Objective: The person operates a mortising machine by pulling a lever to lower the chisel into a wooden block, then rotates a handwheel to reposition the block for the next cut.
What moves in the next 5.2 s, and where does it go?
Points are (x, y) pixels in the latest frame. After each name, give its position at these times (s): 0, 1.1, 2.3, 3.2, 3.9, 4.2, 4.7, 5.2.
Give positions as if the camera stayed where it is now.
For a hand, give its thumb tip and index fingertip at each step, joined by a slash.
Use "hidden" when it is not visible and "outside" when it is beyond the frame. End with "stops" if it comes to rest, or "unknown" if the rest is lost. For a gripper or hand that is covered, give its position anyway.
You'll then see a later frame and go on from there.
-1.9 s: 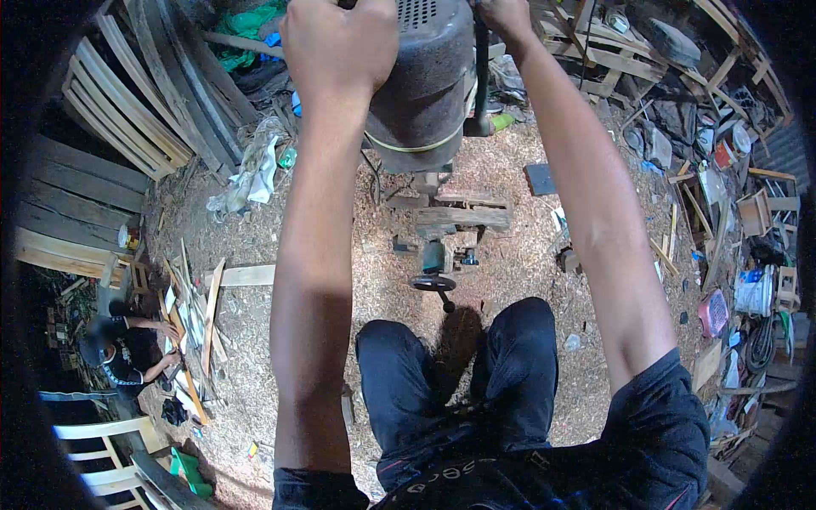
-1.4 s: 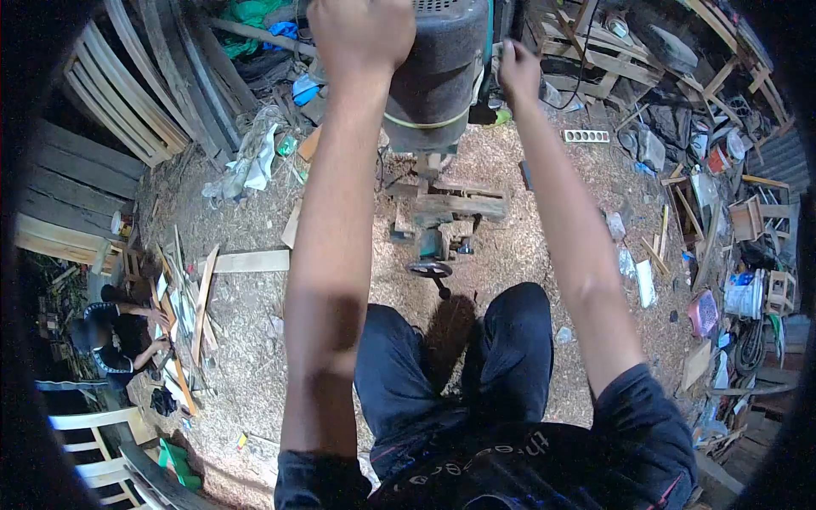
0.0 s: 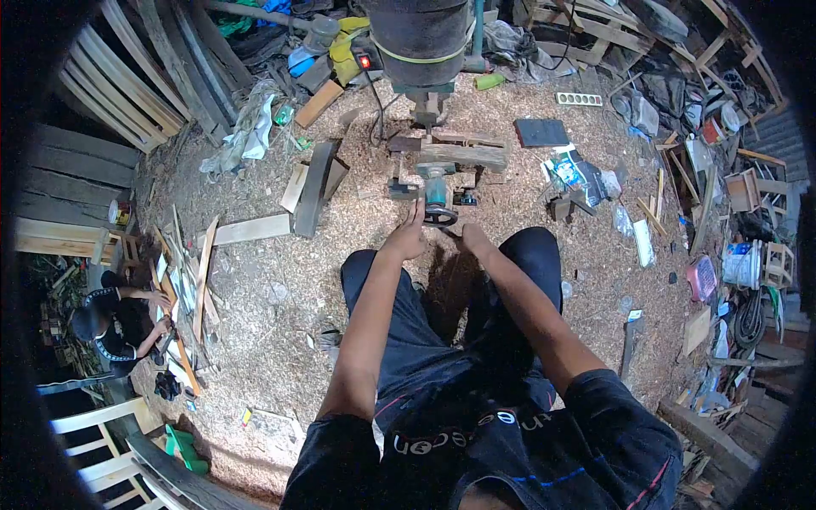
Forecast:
teal lever with black grip: (478, 23) (478, 23) outside outside (493, 7) (497, 15) (508, 94) (488, 158)
grey mortiser motor head: (421, 38) (421, 38) (432, 13) (432, 17) (435, 25) (436, 27) (439, 36) (438, 43)
left hand: (422, 240)/(419, 198) (413, 238)/(414, 199) outside outside outside outside outside outside
right hand: (453, 240)/(461, 236) (431, 240)/(443, 229) outside outside outside outside (538, 75)/(505, 89) (497, 232)/(484, 223)

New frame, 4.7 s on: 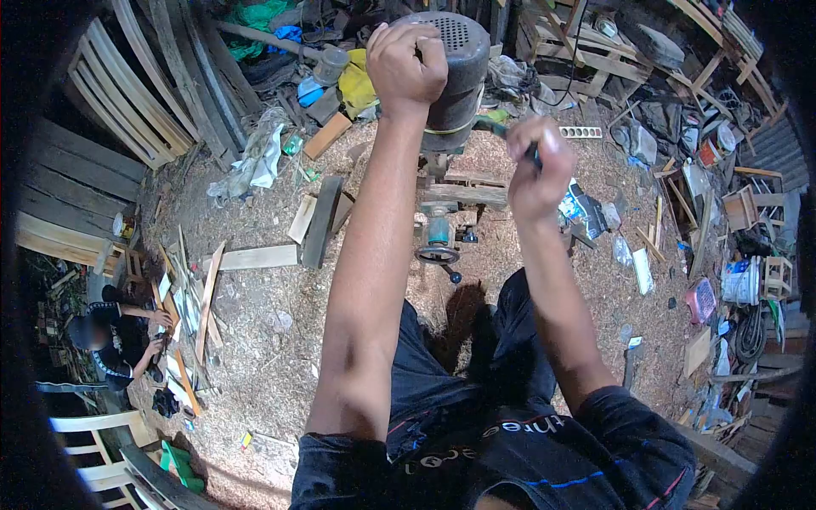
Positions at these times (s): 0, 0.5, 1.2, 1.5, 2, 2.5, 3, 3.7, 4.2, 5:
teal lever with black grip: (516, 140) (496, 201) (498, 53) (495, 47) (519, 120) (488, 198) (490, 192) (481, 205) (481, 202) (496, 46)
grey mortiser motor head: (450, 79) (449, 86) (446, 67) (444, 66) (449, 78) (447, 91) (448, 90) (438, 98) (439, 95) (446, 74)
left hand: (425, 35)/(435, 30) (425, 49)/(436, 45) (424, 14)/(434, 13) (421, 3)/(434, 3) (423, 33)/(437, 30) (424, 50)/(438, 44) (442, 66)/(431, 54) (432, 245)/(422, 220) (430, 249)/(424, 229) (431, 16)/outside
right hand: (551, 138)/(520, 148) (507, 277)/(494, 268) outside outside (553, 111)/(517, 126) (485, 280)/(478, 278) (484, 244)/(501, 221) (472, 264)/(487, 244) (470, 263)/(486, 244) (511, 2)/outside

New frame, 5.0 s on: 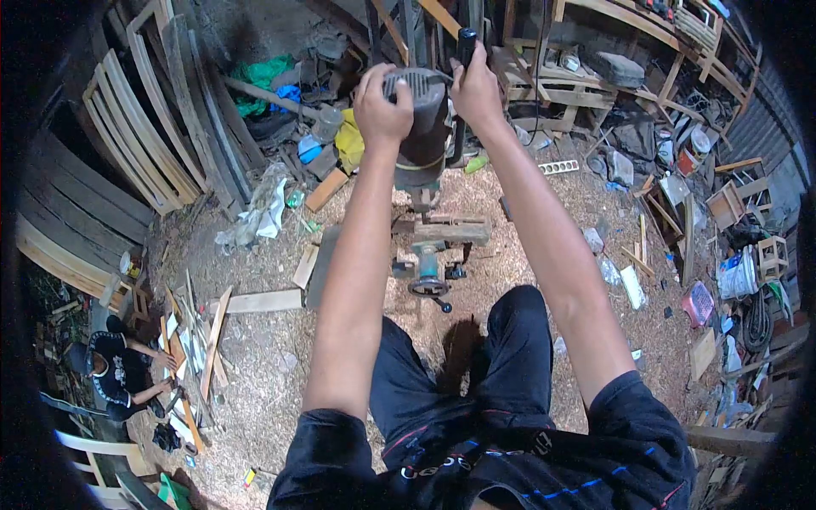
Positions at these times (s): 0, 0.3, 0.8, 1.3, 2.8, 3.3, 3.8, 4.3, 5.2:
teal lever with black grip: (462, 99) (459, 89) (457, 91) (458, 112) (458, 112) (458, 112) (457, 79) (464, 104) (464, 219)
crank handle with black ball knob: (444, 305) (444, 305) (444, 305) (444, 305) (441, 296) (414, 305) stops
left hand: (400, 84)/(391, 68) (392, 87)/(394, 69) (389, 85)/(391, 66) (435, 299)/(409, 276) (414, 306)/(410, 276) (401, 244)/(395, 226) (414, 82)/(408, 74) (411, 94)/(411, 85) (417, 292)/(411, 275)
right hand: (458, 64)/(475, 45) (450, 42)/(463, 45) (447, 40)/(459, 44) (464, 280)/(466, 275) (442, 298)/(444, 293) (455, 238)/(459, 220) (444, 33)/(477, 22) (471, 10)/(453, 39) (454, 290)/(467, 270)

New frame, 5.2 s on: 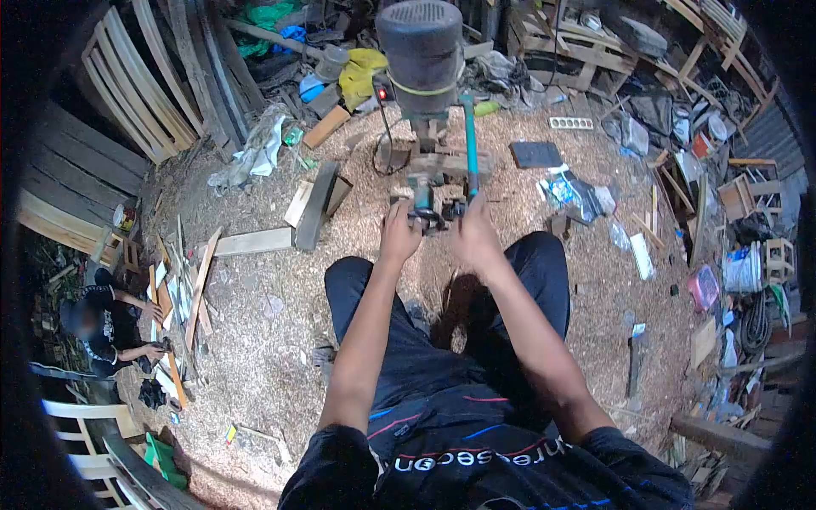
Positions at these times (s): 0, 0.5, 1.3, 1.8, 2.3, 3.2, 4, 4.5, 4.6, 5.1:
teal lever with black grip: (472, 153) (469, 170) (467, 172) (470, 161) (495, 55) (471, 7) (473, 43) stops
grey mortiser motor head: (421, 57) (422, 65) (420, 73) (421, 59) (420, 43) (432, 26) (421, 51) stops
crank handle with black ball knob: (411, 239) (411, 239) (411, 239) (411, 239) (411, 239) (411, 239) hidden hidden hidden (393, 238)
left hand: (415, 220)/(410, 201) (416, 234)/(404, 207) (426, 232)/(404, 205) (420, 220)/(408, 199) (401, 90)/(389, 66) outside (417, 242)/(398, 210) (411, 243)/(399, 210) (406, 243)/(397, 210) (389, 244)/(373, 223)
right hand: (459, 214)/(475, 194) (462, 218)/(471, 212) (458, 217)/(465, 214) (463, 206)/(468, 200) (492, 57)/(499, 37) (481, 2)/outside (440, 248)/(449, 212) (437, 248)/(445, 211) (436, 249)/(444, 212) (429, 249)/(439, 215)

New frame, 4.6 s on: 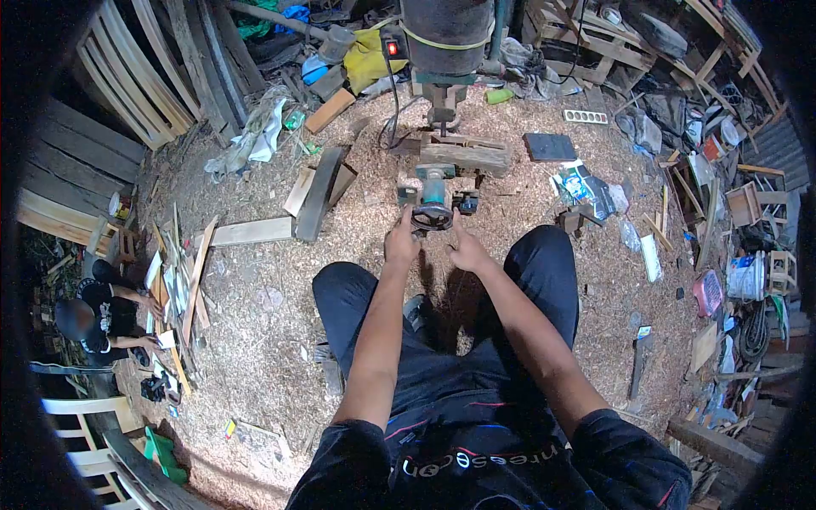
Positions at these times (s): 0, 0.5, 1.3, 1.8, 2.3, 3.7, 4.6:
teal lever with black grip: (497, 28) (497, 28) (497, 28) (497, 28) (497, 28) (524, 81) (487, 158)
black handwheel: (432, 217) (424, 217) (417, 215) (414, 215) (420, 216) stops
left hand: (416, 239)/(407, 204) (397, 239)/(380, 217) (386, 244)/(379, 243) (390, 250)/(383, 246) (396, 159)/(387, 143) outside (426, 199)/(417, 181)
right hand: (448, 247)/(459, 208) (441, 247)/(453, 210) (435, 247)/(446, 208) (435, 246)/(442, 207) (468, 172)/(478, 133) (565, 43)/(532, 64) (484, 209)/(494, 209)

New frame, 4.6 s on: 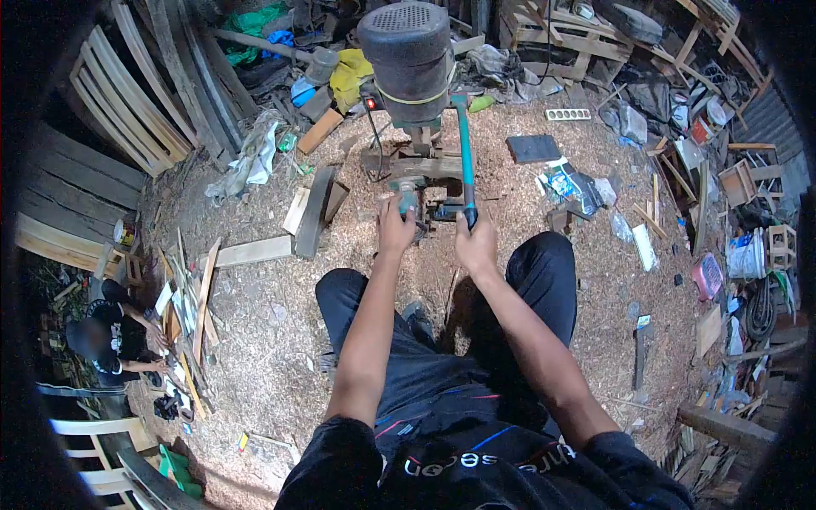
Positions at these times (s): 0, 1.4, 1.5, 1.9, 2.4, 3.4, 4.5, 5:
teal lever with black grip: (467, 166) (468, 156) (468, 157) (465, 171) (467, 172) (474, 0) (465, 28) hidden
grey mortiser motor head: (408, 64) (409, 64) (409, 64) (416, 74) (424, 80) (394, 25) (409, 58) (409, 58)
crank handle with black ball knob: (383, 249) (383, 249) (383, 249) (383, 249) (383, 249) (383, 249) (404, 241) (396, 247)
left hand: (409, 210)/(400, 194) (419, 225)/(411, 211) (419, 222)/(411, 210) (418, 223)/(413, 211) (421, 220)/(413, 210) (398, 68)/(367, 37) (390, 235)/(380, 219) (389, 258)/(376, 244)
right hand: (459, 215)/(470, 214) (459, 205)/(468, 205) (460, 207)/(470, 207) (454, 221)/(463, 220) (454, 219)/(463, 214) outside (441, 223)/(446, 217) (417, 245)/(427, 211)

